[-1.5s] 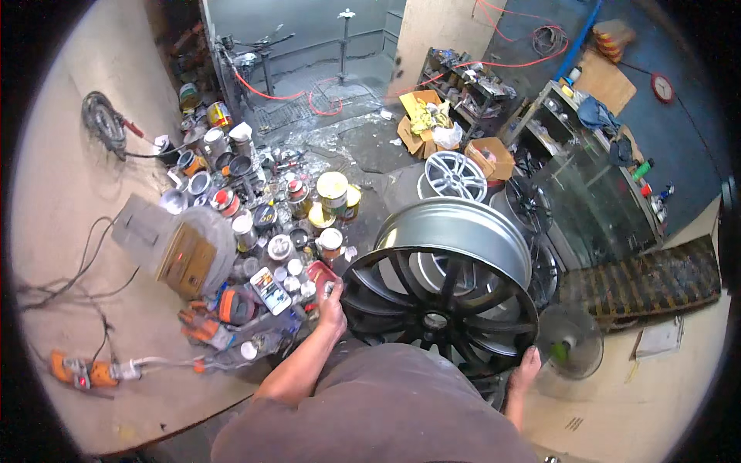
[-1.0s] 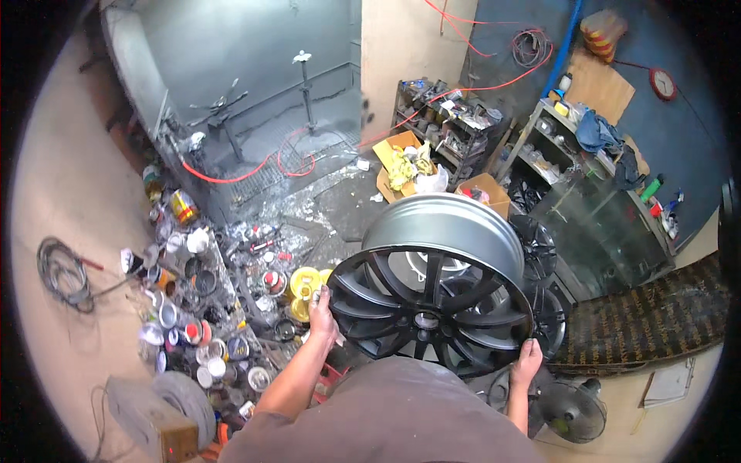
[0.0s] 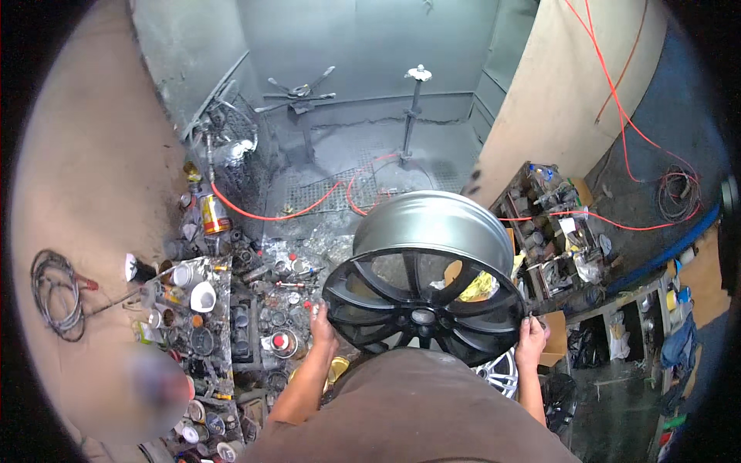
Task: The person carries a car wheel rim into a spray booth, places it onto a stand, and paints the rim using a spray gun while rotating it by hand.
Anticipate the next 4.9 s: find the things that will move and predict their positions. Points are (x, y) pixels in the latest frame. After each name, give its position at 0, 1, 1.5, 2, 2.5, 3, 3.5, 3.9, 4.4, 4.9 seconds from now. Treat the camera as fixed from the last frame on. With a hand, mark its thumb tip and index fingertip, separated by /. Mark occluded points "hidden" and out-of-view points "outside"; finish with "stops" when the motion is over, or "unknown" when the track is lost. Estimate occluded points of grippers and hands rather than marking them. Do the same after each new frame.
dark grey multi-spoke wheel rim: (425, 289) (417, 138) (414, 105) (418, 71) (421, 72) (421, 79) stops
spray gun with metal cup: (211, 137) (211, 137) (211, 137) (211, 137) (211, 137) (211, 137) (209, 135) (207, 138) (327, 108) (471, 98)
red air hose: (313, 207) (313, 207) (313, 207) (313, 207) (313, 207) (313, 207) (311, 178) (305, 176) (362, 142) (396, 119)
left hand: (323, 301)/(330, 296) (345, 174)/(347, 175) (351, 118)/(355, 122) (367, 69)/(369, 73) (375, 66)/(376, 67) (378, 149)/(373, 156) (215, 173)/(208, 179) (209, 171)/(203, 181) (315, 141)/(309, 143) (447, 132)/(443, 129)
right hand: (524, 319)/(529, 333) (478, 129)/(488, 140) (469, 106)/(476, 114) (465, 70)/(469, 79) (463, 72)/(465, 78) (435, 135)/(436, 142) (401, 151)/(405, 156) (394, 153)/(398, 155) (376, 138)/(378, 142) (456, 104)/(468, 98)

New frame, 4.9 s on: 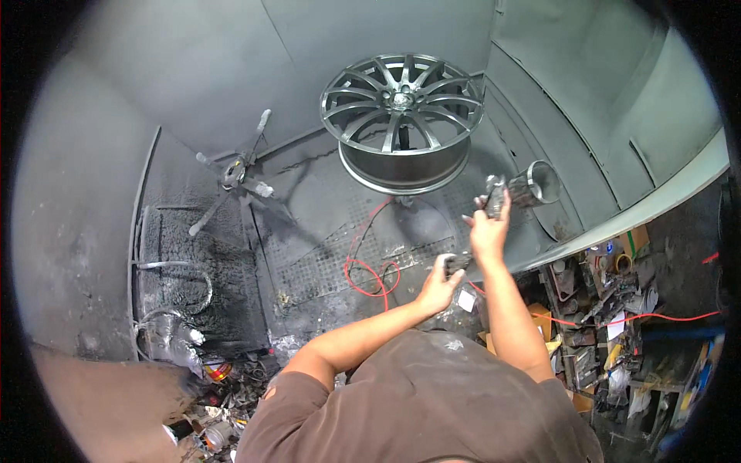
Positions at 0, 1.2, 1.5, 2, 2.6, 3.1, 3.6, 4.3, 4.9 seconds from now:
dark grey multi-spoke wheel rim: (402, 118) (402, 118) (402, 118) (404, 114) (407, 122) (407, 115) (407, 110) (426, 114) (419, 114)
spray gun with metal cup: (506, 196) (406, 69) (483, 65) (400, 90) (491, 91) (479, 109) (432, 111) (435, 73) (528, 185)
red air hose: (368, 284) (403, 124) (426, 143) (426, 154) (425, 166) (459, 183) (472, 187) (406, 111) (450, 219)
left hand: (462, 273)/(455, 259) (423, 158)/(425, 160) (379, 133)/(385, 135) (379, 142)/(387, 131) (353, 122)/(347, 106) (400, 171)/(390, 138) (395, 185)/(408, 154) (368, 186)/(379, 165) (358, 282)/(362, 299)
right hand: (478, 212)/(500, 188) (400, 89)/(410, 83) (476, 86)/(489, 77) (409, 149)/(418, 141) (484, 108)/(495, 99) (482, 147)/(487, 133) (442, 153)/(439, 145) (424, 105)/(427, 91) (517, 211)/(528, 200)

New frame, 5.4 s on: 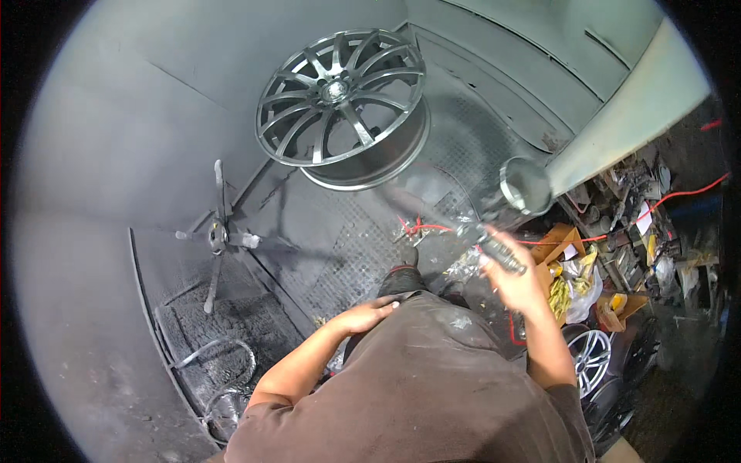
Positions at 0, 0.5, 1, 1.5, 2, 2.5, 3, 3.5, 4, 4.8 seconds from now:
spray gun with metal cup: (496, 234) (523, 229) (468, 243) (457, 256) (496, 230) (508, 215) (492, 224) (461, 249) (441, 249) (461, 230)
red air hose: (438, 228) (475, 253) (414, 217) (418, 212) (441, 229) (460, 239) (441, 225) (429, 206) (421, 212) (419, 230)
left hand: (393, 302)/(398, 302) (359, 259)/(361, 229) (319, 193)/(314, 166) (290, 180)/(296, 166) (295, 152)/(291, 141) (327, 155)/(319, 145) (304, 153)/(300, 144) (282, 145)/(280, 137) (304, 155)/(293, 149) (277, 151)/(273, 142)
right hand: (483, 261)/(484, 232) (502, 248)/(512, 219) (450, 265)/(457, 233) (444, 277)/(448, 240) (471, 251)/(479, 221) (485, 232)/(500, 202) (475, 242)/(485, 215) (444, 275)/(449, 237) (428, 267)/(433, 236) (446, 251)/(453, 224)

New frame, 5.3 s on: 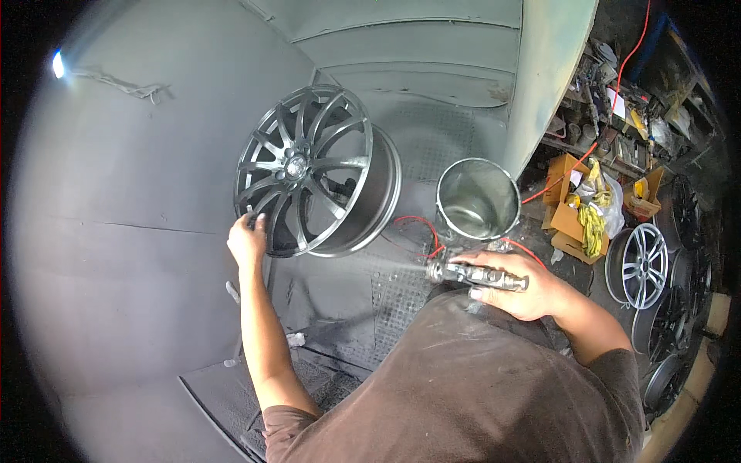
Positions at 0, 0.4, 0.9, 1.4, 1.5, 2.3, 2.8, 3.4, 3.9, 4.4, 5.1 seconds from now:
dark grey multi-spoke wheel rim: (314, 170) (311, 174) (312, 171) (313, 171) (313, 170) (304, 189) (304, 189) (304, 189) (304, 189) (302, 190) (314, 178)
spray gun with metal cup: (478, 264) (485, 218) (502, 188) (494, 208) (503, 198) (507, 234) (522, 199) (500, 249) (377, 192) (249, 151) (290, 92)
red air hose: (437, 243) (456, 252) (473, 240) (455, 239) (459, 236) (474, 267) (485, 270) (466, 288) (366, 250) (280, 211) (341, 173)
left hand: (263, 217)/(253, 217) (311, 234)/(294, 240) (293, 244)/(280, 246) (274, 243)/(262, 240) (270, 243)/(258, 240) (390, 334)/(393, 345) (449, 343)/(458, 341) (398, 274)/(399, 272) (403, 288)/(413, 289) (296, 259)/(306, 253) (333, 266)/(344, 258)
right hand: (475, 292)/(460, 257) (479, 246)/(473, 211) (492, 216)/(490, 183) (490, 235)/(483, 203) (496, 225)/(492, 192) (507, 269)/(494, 239) (522, 225)/(511, 203) (495, 276)/(479, 246) (385, 237)/(367, 199) (260, 178)/(253, 158) (297, 115)/(293, 101)

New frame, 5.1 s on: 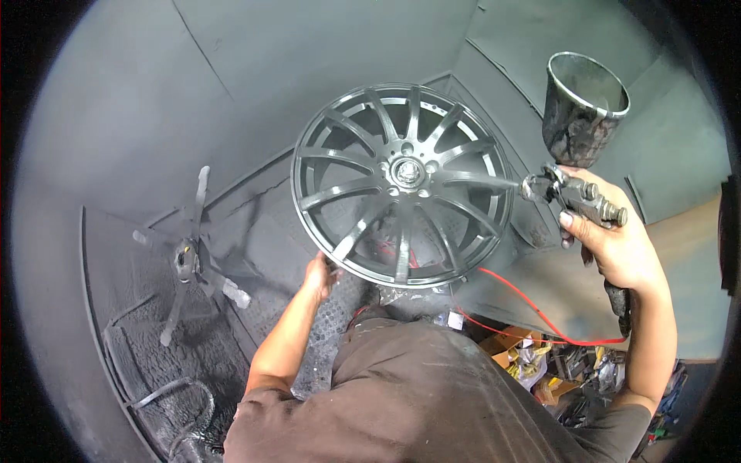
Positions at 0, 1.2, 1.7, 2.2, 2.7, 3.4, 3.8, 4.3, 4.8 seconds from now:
spray gun with metal cup: (575, 188) (515, 170) (520, 139) (534, 179) (503, 138) (539, 181) (533, 166) (520, 170) (508, 168)
red air hose: (533, 306) (528, 303) (515, 304) (512, 306) (506, 306) (503, 313) (519, 310) (531, 306) (528, 303)
left hand: (322, 250)/(337, 251) (347, 267)/(352, 266) (361, 282)/(365, 282) (360, 271)/(366, 268) (361, 285)/(366, 283) (373, 282)/(379, 277) (383, 295)/(387, 294) (353, 259)/(364, 260) (404, 309)/(409, 306)
right hand: (564, 219)/(555, 180) (509, 207)/(490, 167) (510, 174)/(493, 139) (524, 214)/(508, 171) (491, 173)/(475, 139) (534, 218)/(516, 177) (525, 203)/(509, 169) (516, 208)/(495, 174) (504, 203)/(487, 178)

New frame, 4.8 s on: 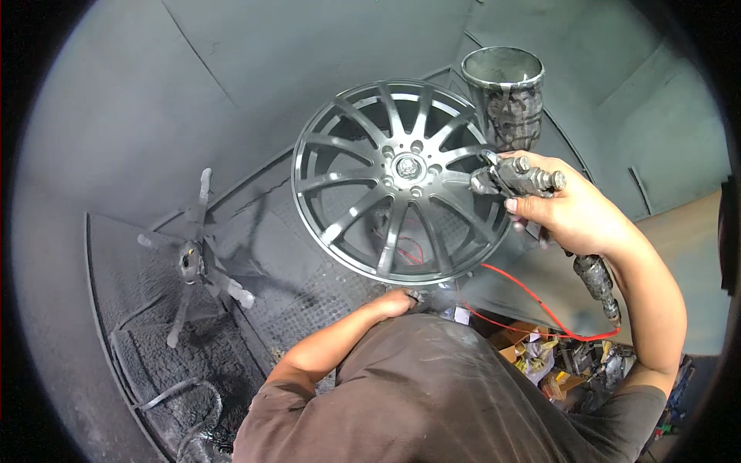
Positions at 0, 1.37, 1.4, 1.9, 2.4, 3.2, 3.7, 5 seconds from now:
dark grey multi-spoke wheel rim: (404, 177) (400, 174) (400, 174) (399, 173) (393, 172) (384, 171) (384, 170) (381, 179)
spray gun with metal cup: (516, 170) (501, 169) (503, 170) (508, 169) (576, 245) (610, 249) (611, 262) (587, 352)
red air hose: (536, 302) (531, 297) (531, 296) (538, 288) (503, 298) (558, 295) (531, 324) (535, 380)
left hand: (411, 305)/(416, 303) (372, 283)/(375, 277) (368, 281)/(371, 275) (357, 268)/(360, 264) (362, 269)/(365, 263) (379, 275)/(383, 268) (377, 275)/(381, 268) (314, 248)/(326, 246)
right hand: (513, 204)/(495, 179) (500, 208)/(481, 176) (501, 209)/(482, 179) (505, 211)/(483, 177) (563, 266)/(567, 230) (596, 273)/(598, 241) (598, 284)/(602, 250) (565, 377)/(581, 338)

